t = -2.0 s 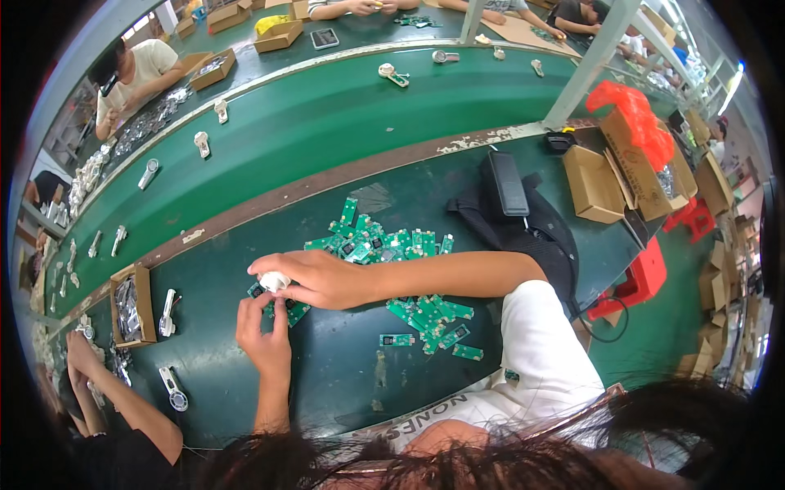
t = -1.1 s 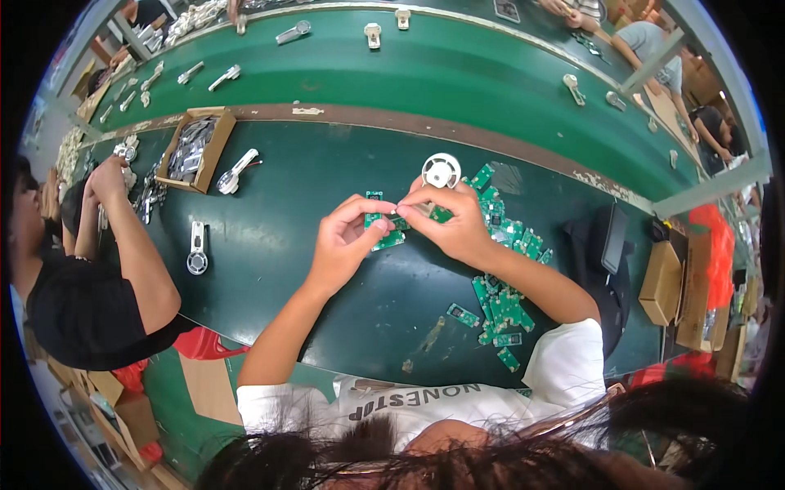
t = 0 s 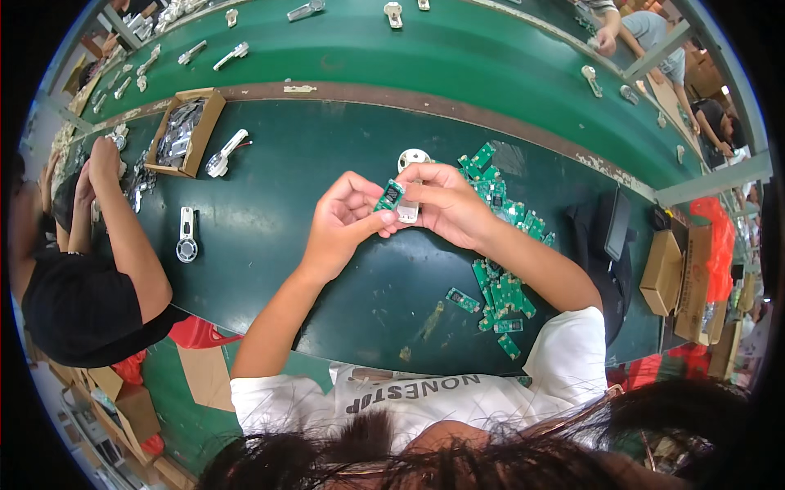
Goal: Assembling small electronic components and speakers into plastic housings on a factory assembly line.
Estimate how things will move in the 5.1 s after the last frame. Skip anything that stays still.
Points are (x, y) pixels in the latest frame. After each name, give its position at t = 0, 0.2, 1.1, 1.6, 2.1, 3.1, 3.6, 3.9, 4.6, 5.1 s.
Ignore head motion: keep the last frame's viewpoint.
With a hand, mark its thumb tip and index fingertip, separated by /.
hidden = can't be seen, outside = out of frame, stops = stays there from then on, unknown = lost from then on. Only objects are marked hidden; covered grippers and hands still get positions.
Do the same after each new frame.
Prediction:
white plastic fan housing: (411, 186) (414, 184) (421, 185) (419, 182) (438, 171) (461, 172) (450, 189) (425, 198) (402, 202) (402, 200)
small green circuit board: (390, 197) (389, 196) (381, 195) (386, 199) (386, 203) (388, 195) (404, 220) (395, 228) stops
left hand: (386, 209)/(380, 195) (377, 197)/(382, 188) (381, 204)/(376, 194) (382, 209)/(375, 201) (373, 212)/(368, 207) (348, 193)/(348, 191) (366, 206)/(375, 189) (377, 222)/(375, 222) (395, 223)/(397, 223) (391, 219)/(385, 210)
right hand: (404, 184)/(399, 186) (403, 186)/(398, 188) (395, 200)/(395, 202) (393, 207)/(394, 208) (382, 208)/(385, 208) (380, 196)/(374, 188) (381, 206)/(373, 197) (402, 215)/(398, 206) (412, 215)/(404, 207) (415, 209)/(408, 201)

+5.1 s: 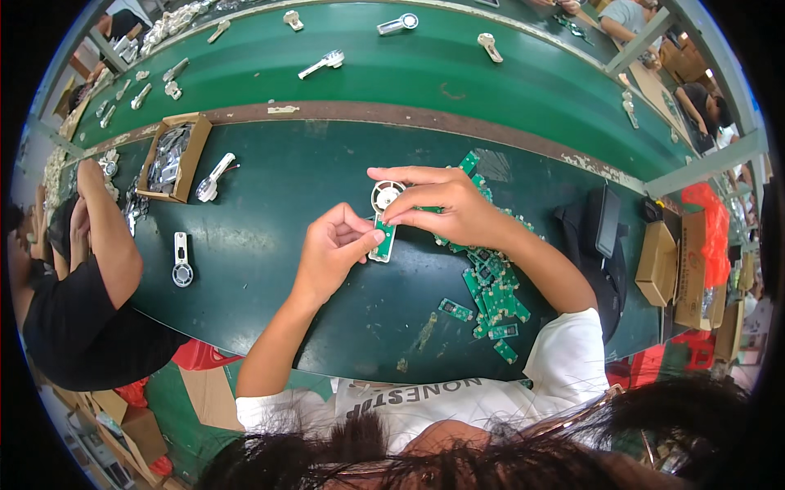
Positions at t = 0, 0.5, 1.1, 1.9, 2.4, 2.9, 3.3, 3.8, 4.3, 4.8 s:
white plastic fan housing: (385, 217) (381, 219) (384, 214) (396, 116) (508, 81) stops
small green circuit board: (384, 240) (385, 246) (388, 234) (402, 138) (510, 88) stops
white plastic fan housing: (321, 64) (321, 64) (321, 64) (321, 64) (321, 64) (408, 68) (380, 159) (384, 193) (387, 185) (398, 185)
small green circuit board: hidden hidden hidden (376, 232) (355, 231) (351, 208) (305, 178) (332, 202) (341, 204) (349, 209)
left hand: (379, 235)/(372, 226) (386, 235)/(375, 198) (390, 238)/(375, 197) (366, 217)/(331, 174) (368, 245)/(370, 221) (346, 217)/(347, 202) (309, 195)/(318, 188) (356, 220)/(346, 212) (360, 215)/(353, 208) (367, 217)/(368, 208)
right hand: (401, 224)/(393, 217) (396, 226)/(393, 217) (396, 221)/(398, 214) (400, 132)/(396, 101) (413, 62)/(412, 48) (405, 56)/(393, 76) (358, 189)/(362, 149) (375, 209)/(361, 160) (392, 206)/(365, 195) (383, 216)/(383, 209)

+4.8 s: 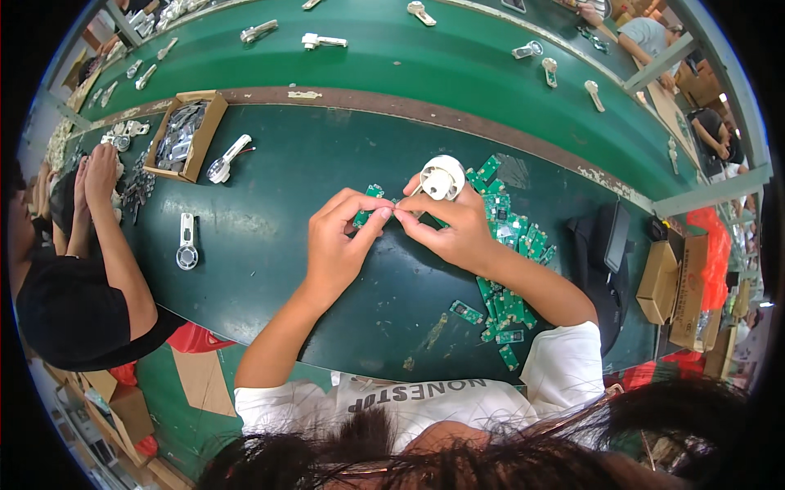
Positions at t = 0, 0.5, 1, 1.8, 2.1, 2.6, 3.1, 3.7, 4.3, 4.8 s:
white plastic fan housing: (434, 186) (437, 171) (418, 187) (393, 194) (394, 195) (403, 190) (399, 192) (432, 190) (457, 208) (417, 216)
small green circuit board: (369, 203) (379, 205) (374, 202) (379, 207) (377, 206) (383, 205) (382, 208) (405, 245) (429, 233) (409, 229)
left hand: (386, 213)/(389, 204) (373, 208)/(373, 202) (378, 209)/(370, 204) (387, 212)/(373, 215) (387, 211)/(372, 214) (389, 215)/(380, 211) (388, 220)/(382, 216) (388, 222)/(385, 230) (391, 215)/(394, 222) (390, 214)/(391, 221)
right hand: (403, 213)/(405, 207) (404, 207)/(405, 202) (391, 210)/(391, 209) (391, 212)/(393, 212) (391, 212)/(394, 212) (394, 211)/(397, 210) (393, 214)/(398, 215) (396, 206)/(369, 188) (420, 209)/(413, 202) (419, 211)/(411, 202)

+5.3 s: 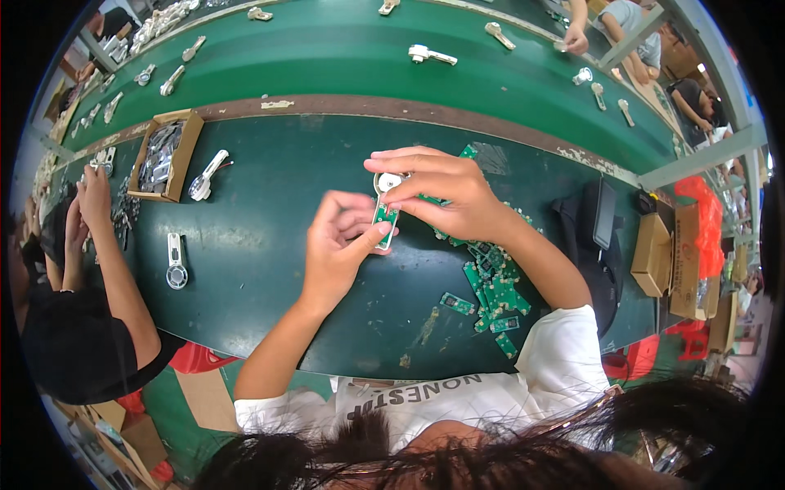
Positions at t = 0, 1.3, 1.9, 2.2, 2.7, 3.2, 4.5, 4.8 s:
white plastic fan housing: (388, 208) (423, 19) stops
small green circuit board: (385, 225) (426, 25) stops
white plastic fan housing: (432, 55) (432, 55) (382, 80) (413, 165) (404, 176) (407, 174) (394, 187) (406, 173)
small green circuit board: hidden (374, 207) (357, 209) (333, 180) (337, 189) (349, 192) (362, 223) (360, 215)
left hand: (384, 221)/(380, 216) (389, 238)/(396, 224) (340, 226)/(335, 221) (331, 209)/(334, 197) (363, 213)/(360, 206) (369, 217)/(368, 210) (351, 199)/(312, 165) (350, 200)/(363, 204)
right hand: (401, 206)/(390, 201) (429, 47)/(422, 27) (344, 114)/(338, 71) (377, 169)/(367, 125) (391, 197)/(370, 184) (390, 202)/(369, 196) (373, 219)/(375, 220) (380, 218)/(382, 215)

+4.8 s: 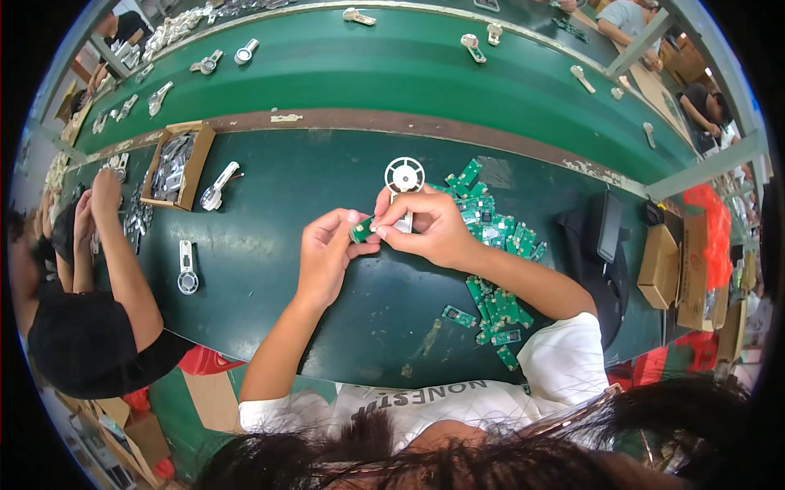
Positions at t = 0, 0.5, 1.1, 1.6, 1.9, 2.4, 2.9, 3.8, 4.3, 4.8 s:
white plastic fan housing: (404, 192) (406, 194) (402, 198) (401, 194) (402, 193) (397, 188) (393, 195) (397, 191) (380, 203) (387, 217)
small green circuit board: (363, 230) (352, 220) (367, 230) (370, 226) (370, 227) (369, 222) (368, 228) (363, 226) (370, 250) (380, 248)
left hand: (353, 216)/(366, 219) (350, 230)/(348, 214) (373, 237)/(361, 238) (374, 235)/(362, 236) (374, 235)/(364, 233) (374, 235)/(367, 230) (375, 239)/(366, 236) (359, 233)/(357, 223) (363, 236)/(367, 238) (373, 237)/(376, 240)
right hand: (382, 234)/(383, 231) (371, 233)/(375, 225) (380, 237)/(383, 233) (381, 232)/(386, 232) (379, 231)/(383, 228) (377, 230)/(383, 228) (375, 232)/(382, 234) (365, 231)/(370, 228) (370, 231)/(354, 221) (391, 224)/(378, 218)

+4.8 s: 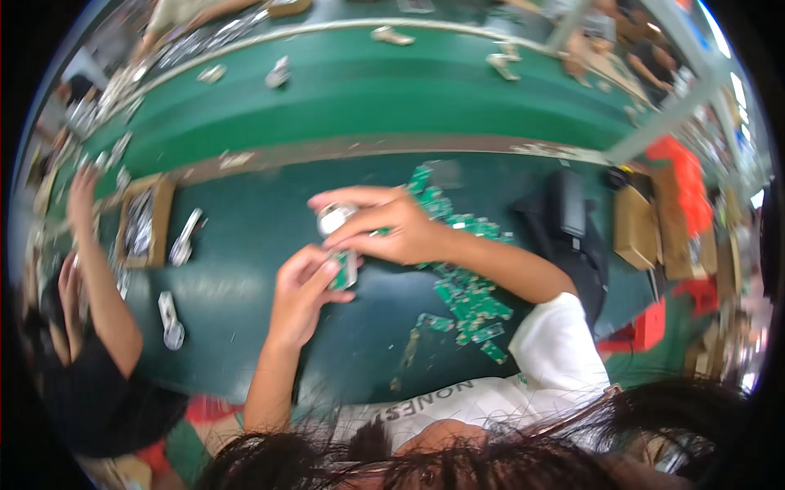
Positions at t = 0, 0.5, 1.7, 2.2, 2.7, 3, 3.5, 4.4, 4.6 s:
white plastic fan housing: (340, 240) (313, 242) (307, 252) (307, 251) (333, 198) (415, 71) (434, 47) stops
small green circuit board: (339, 271) (311, 266) (316, 270) (323, 271) (343, 215) (418, 80) (439, 52) stops
white plastic fan housing: (278, 72) (278, 72) (278, 72) (278, 72) (278, 72) (278, 72) (359, 46) (296, 196) (287, 221)
left hand: (332, 261)/(336, 264) (329, 252)/(335, 256) (345, 258)/(326, 241) (337, 258)/(311, 240) (332, 256)/(304, 222) (364, 268)/(364, 251) (382, 283)/(394, 249) (307, 246)/(294, 228) (308, 254)/(308, 241)
right hand: (347, 246)/(333, 242) (349, 246)/(335, 241) (352, 242)/(340, 238) (335, 252)/(314, 225) (331, 207)/(320, 182) (405, 79)/(414, 68) (347, 77)/(356, 54) (325, 151)/(313, 172) (317, 197)/(303, 180)

